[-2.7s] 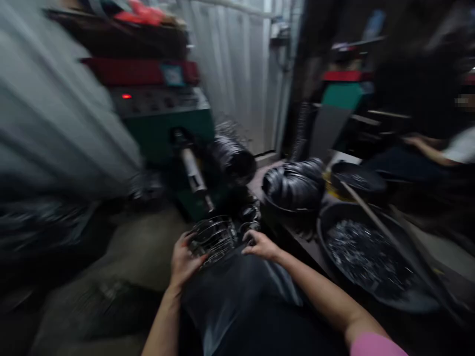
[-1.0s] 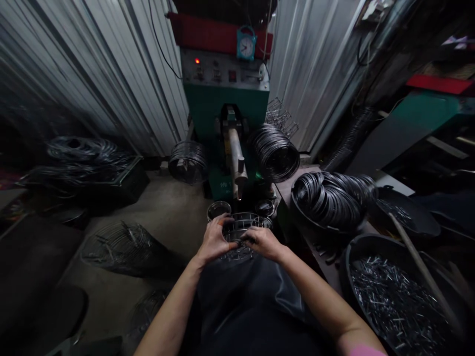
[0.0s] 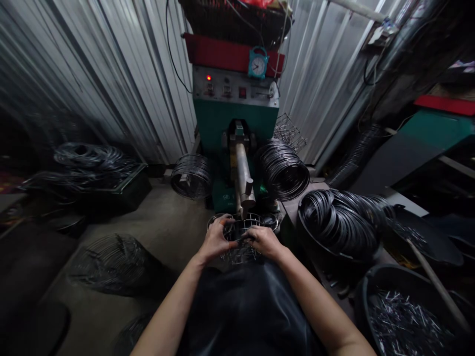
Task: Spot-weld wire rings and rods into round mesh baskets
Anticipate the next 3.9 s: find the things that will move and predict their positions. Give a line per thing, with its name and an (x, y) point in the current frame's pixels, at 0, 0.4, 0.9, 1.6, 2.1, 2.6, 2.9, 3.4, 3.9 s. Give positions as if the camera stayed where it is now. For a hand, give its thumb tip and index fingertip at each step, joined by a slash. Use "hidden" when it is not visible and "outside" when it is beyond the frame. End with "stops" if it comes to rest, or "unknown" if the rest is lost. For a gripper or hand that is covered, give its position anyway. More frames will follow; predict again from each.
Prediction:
round wire mesh basket: (240, 238) (241, 236) (241, 226) (237, 223) (230, 228) (235, 255) (241, 259) (245, 255) (243, 247)
left hand: (236, 242)/(233, 222) (237, 236)/(233, 218) (236, 229)/(230, 214) (233, 230)/(223, 208) (224, 242)/(208, 222) (230, 266)/(214, 238) (236, 275)/(233, 248) (236, 265)/(237, 244) (236, 256)/(237, 236)
right hand: (246, 241)/(241, 238) (247, 233)/(242, 231) (268, 257)/(268, 258) (272, 276)/(269, 274) (270, 283)/(267, 276) (251, 284)/(250, 267) (251, 268)/(251, 260) (248, 268)/(241, 262) (246, 256)/(239, 256)

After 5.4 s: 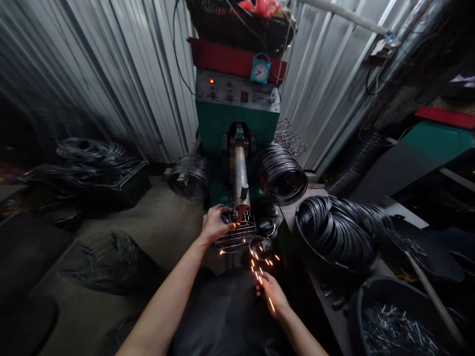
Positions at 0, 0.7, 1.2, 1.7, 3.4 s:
left hand: (234, 224)/(232, 211) (215, 208)/(214, 207) (226, 203)/(222, 206) (210, 228)/(212, 225) (137, 350)/(134, 348)
right hand: (258, 274)/(253, 275) (264, 254)/(259, 251) (239, 201)/(239, 203) (243, 204)/(244, 207) unknown

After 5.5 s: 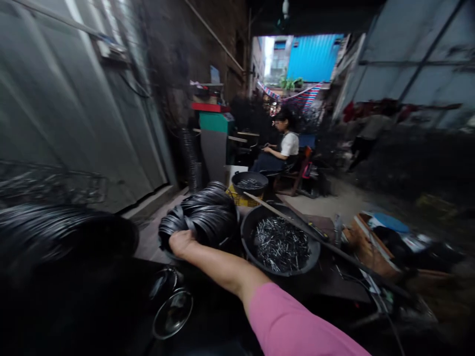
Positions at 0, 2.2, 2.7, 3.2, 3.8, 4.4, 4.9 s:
large steel wire ring: hidden (86, 230) (159, 279) (193, 301) outside outside outside

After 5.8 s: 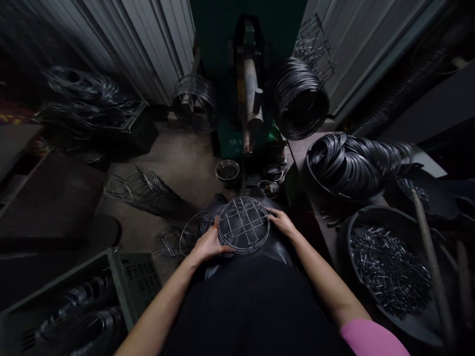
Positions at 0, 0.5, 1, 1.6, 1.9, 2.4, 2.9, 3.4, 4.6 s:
thin steel wire ring: (200, 235) (200, 235) (200, 235) (200, 235) (200, 235) (200, 235) (200, 235) (228, 198) (244, 220)
right hand: (265, 216)/(262, 207) (266, 216)/(262, 207) (266, 218)/(262, 210) (268, 214)/(263, 208) (266, 214)/(261, 208) (265, 218)/(262, 209) (267, 217)/(265, 211) (259, 209)/(252, 207) (264, 207)/(260, 199)

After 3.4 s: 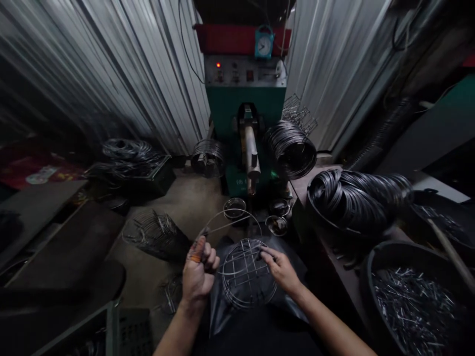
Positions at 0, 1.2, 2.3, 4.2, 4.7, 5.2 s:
thin steel wire ring: (231, 240) (248, 263) (248, 269) hidden hidden hidden
left hand: (205, 237)/(204, 246) (229, 250)/(226, 244) (227, 264)/(227, 253) unknown
right hand: (262, 251)/(255, 248) (268, 247)/(264, 239) (268, 254)/(266, 247) unknown

